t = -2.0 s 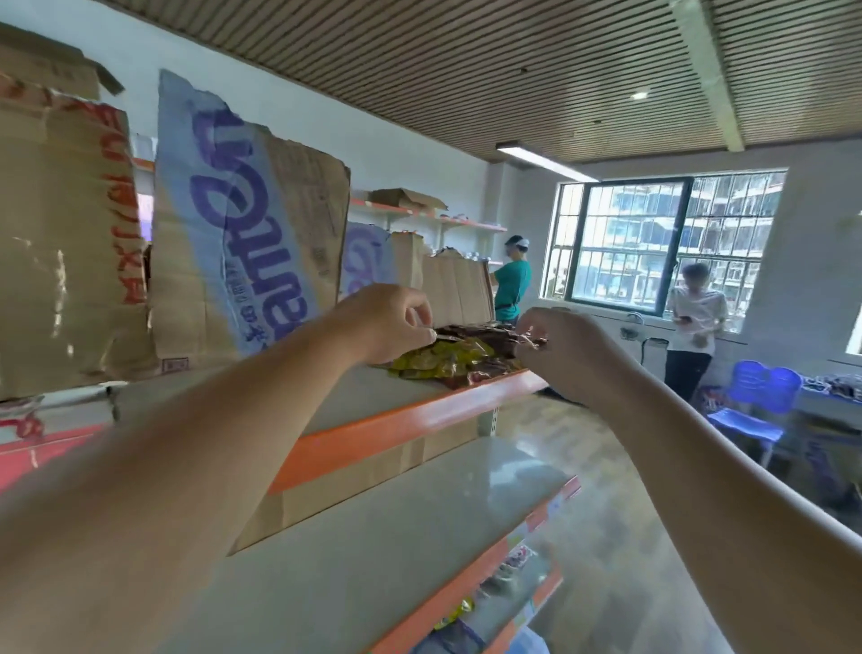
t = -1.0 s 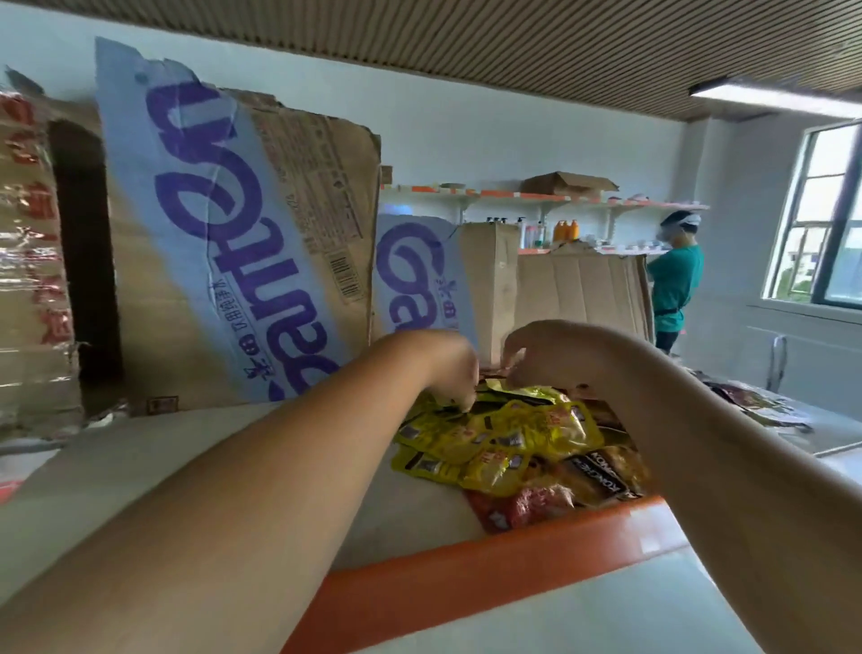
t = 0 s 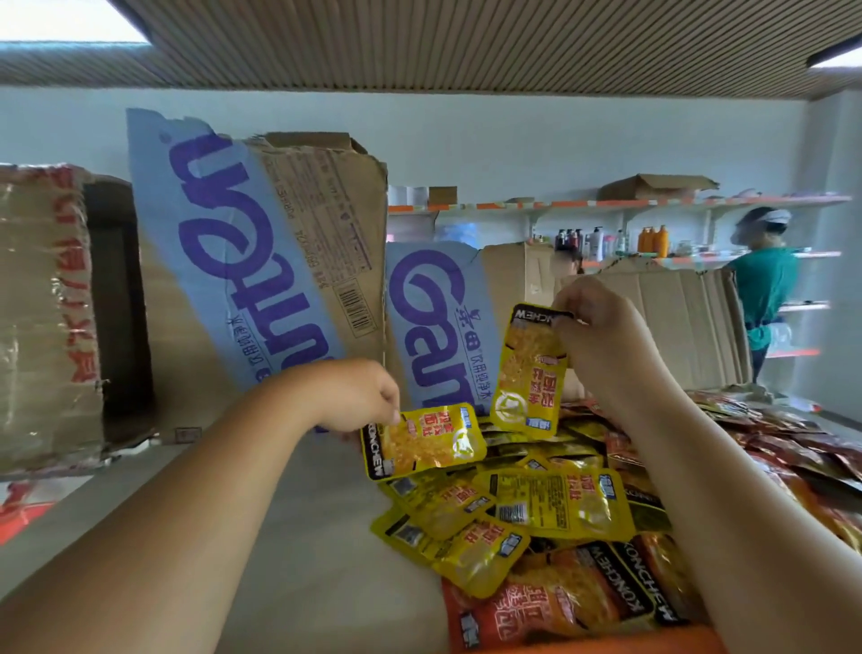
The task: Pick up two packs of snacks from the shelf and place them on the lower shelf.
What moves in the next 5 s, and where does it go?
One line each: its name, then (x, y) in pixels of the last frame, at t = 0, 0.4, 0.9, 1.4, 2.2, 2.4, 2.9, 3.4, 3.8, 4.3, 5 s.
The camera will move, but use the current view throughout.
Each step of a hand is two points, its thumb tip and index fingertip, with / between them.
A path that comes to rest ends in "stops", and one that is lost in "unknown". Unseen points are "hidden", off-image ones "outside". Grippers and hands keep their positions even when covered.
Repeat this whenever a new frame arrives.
yellow snack pack: (424, 440) (407, 475) (394, 481) (401, 475) (396, 424) (334, 415) outside hidden hidden outside outside
yellow snack pack: (532, 371) (526, 440) (504, 459) (502, 462) (509, 399) (477, 396) outside hidden outside outside outside
left hand: (395, 415)/(387, 428) (416, 452)/(391, 448) (447, 480)/(429, 457) (443, 484)/(428, 458) (417, 424)/(380, 398) (367, 413)/(325, 388) outside unknown
right hand: (562, 319)/(551, 312) (562, 411)/(533, 410) (521, 481)/(512, 440) (505, 478)/(498, 447) (486, 410)/(506, 391) (445, 407)/(471, 381) outside unknown

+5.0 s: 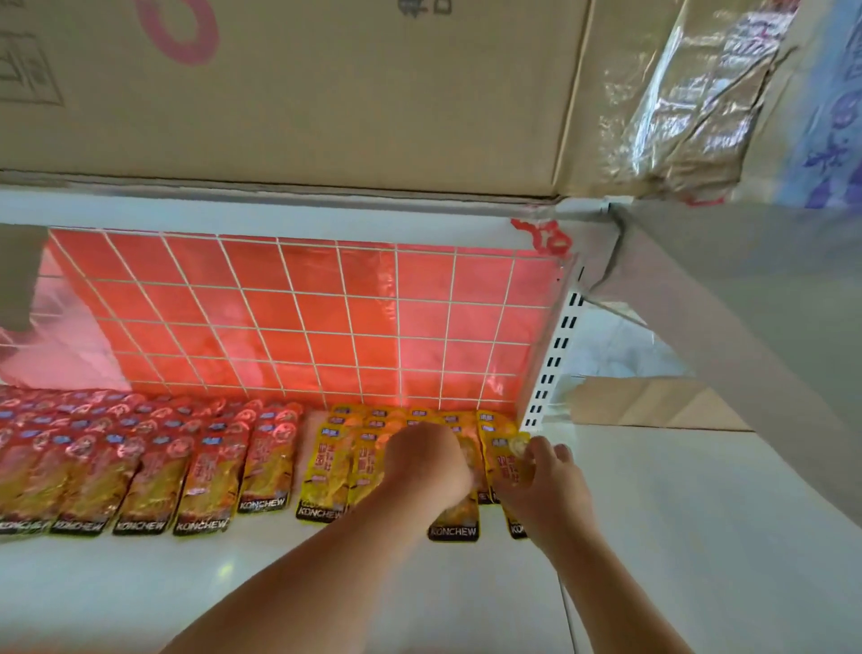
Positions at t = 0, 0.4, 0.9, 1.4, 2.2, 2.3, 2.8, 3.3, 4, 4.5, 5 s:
yellow snack pack: (455, 492) (473, 483) (470, 484) (468, 485) (466, 474) stops
left hand: (462, 468)/(434, 462) (496, 456)/(455, 453) (451, 449)/(448, 457) (447, 449)/(445, 458) (474, 413)/(467, 383) (462, 397)/(461, 363) (550, 244)/(565, 189) unknown
right hand: (494, 476)/(521, 464) (488, 462)/(523, 458) (484, 455)/(518, 458) (488, 472)/(519, 467) (481, 411)/(483, 385) (476, 389)/(473, 361) (596, 238)/(604, 166) unknown

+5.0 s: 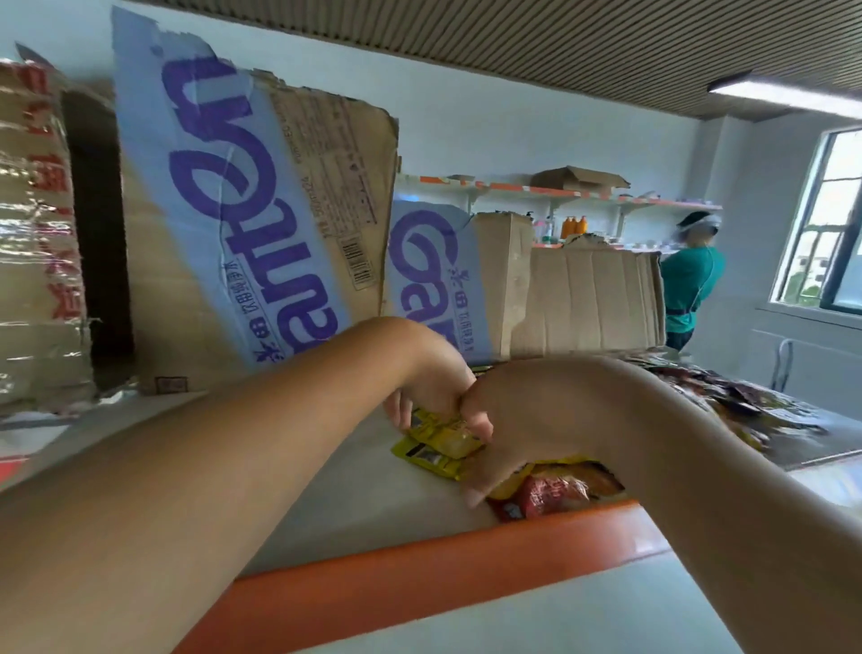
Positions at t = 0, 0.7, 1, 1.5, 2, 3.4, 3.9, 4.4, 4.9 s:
yellow snack pack: hidden (434, 379) (380, 376) (359, 437) (333, 439) (201, 377) hidden hidden outside
yellow snack pack: hidden (466, 394) (466, 359) (461, 437) (427, 433) (418, 344) hidden hidden outside
left hand: (470, 431)/(446, 410) (395, 386)/(405, 401) (375, 353)/(358, 373) (375, 423)/(330, 418) (359, 453)/(333, 419) (222, 424)/(197, 330) unknown
right hand: (460, 502)/(491, 448) (462, 363)/(457, 373) (461, 320)/(442, 335) (414, 429)/(436, 415) (405, 457)/(417, 429) (353, 381)/(381, 352) unknown

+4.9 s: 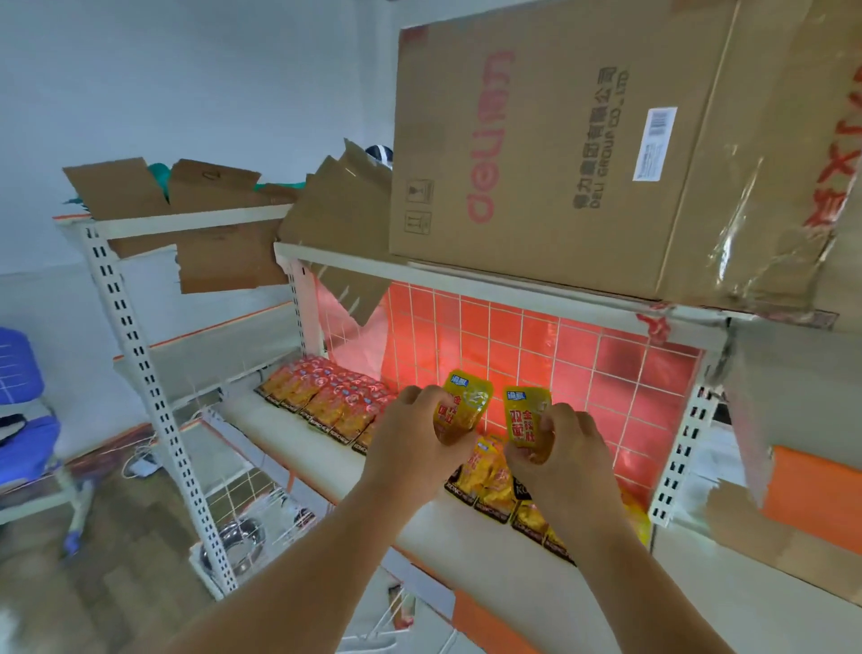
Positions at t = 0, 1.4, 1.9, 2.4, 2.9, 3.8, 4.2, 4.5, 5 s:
yellow snack pack: (459, 411) (460, 461) (460, 463) (460, 463) (461, 464) (425, 414) (425, 414) hidden hidden
yellow snack pack: (529, 429) (492, 481) (492, 480) (491, 482) (489, 481) (462, 443) (462, 443) hidden hidden
left hand: (479, 431)/(453, 400) (483, 472)/(467, 415) (480, 467)/(470, 421) (481, 468)/(469, 419) (481, 468)/(470, 421) (501, 345)/(500, 334) (608, 222)/(610, 211) outside unknown
right hand: (508, 446)/(539, 430) (486, 482)/(515, 485) (481, 479)/(513, 481) (485, 490)/(513, 482) (490, 492)/(516, 472) (519, 339)/(533, 322) (655, 221)/(674, 194) outside unknown

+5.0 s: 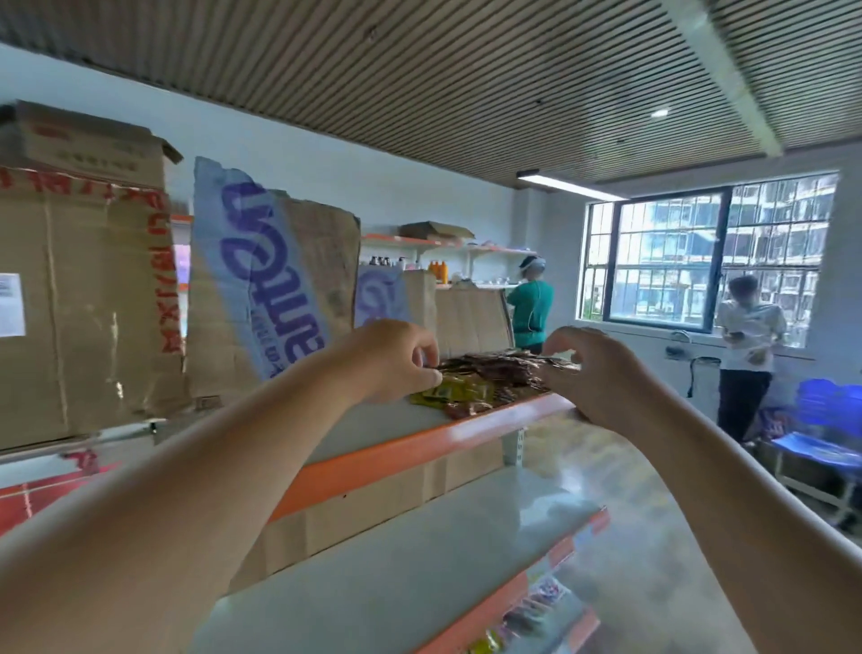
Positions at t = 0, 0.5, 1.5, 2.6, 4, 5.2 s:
yellow snack pack: hidden hidden hidden (393, 404) (417, 350) outside
yellow snack pack: hidden hidden hidden (439, 385) (440, 331) outside
left hand: (441, 373)/(434, 368) (470, 371)/(466, 367) (458, 381)/(463, 379) (394, 385)/(375, 396) (418, 369)/(405, 341) outside
right hand: (539, 369)/(541, 356) (532, 374)/(530, 362) (456, 378)/(443, 370) (426, 373)/(421, 372) (433, 345)/(429, 326) outside

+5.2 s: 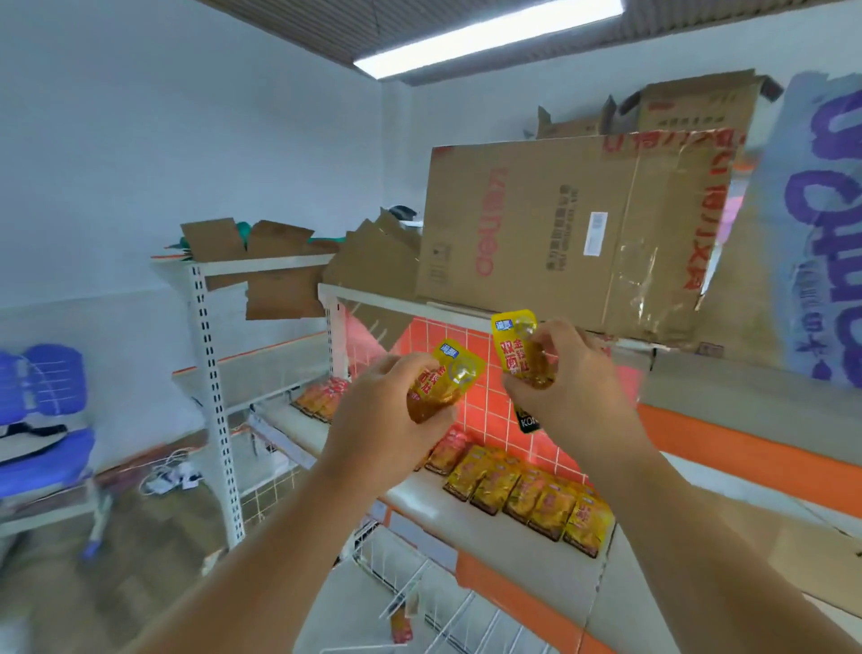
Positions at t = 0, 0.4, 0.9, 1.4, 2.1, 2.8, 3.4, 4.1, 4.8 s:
yellow snack pack: (442, 383) (439, 406) (494, 449) (522, 491) (524, 512) (524, 507) (516, 497) stops
yellow snack pack: (523, 367) (506, 414) (549, 465) (555, 500) (550, 518) stops
left hand: (457, 406)/(440, 362) (457, 422)/(435, 384) (506, 452)/(487, 422) (534, 489)/(520, 464) (526, 504)/(527, 479) (535, 495)/(528, 474) (483, 494)/(492, 476) (486, 486)/(496, 473) (494, 378)/(502, 365)
right hand: (502, 378)/(529, 350) (486, 423)/(509, 391) (532, 467)/(553, 447) (542, 493)/(563, 491) (532, 502)/(558, 507) (535, 508)/(558, 503) (510, 494)/(520, 478) (492, 500)/(494, 475) (505, 387)/(510, 366)

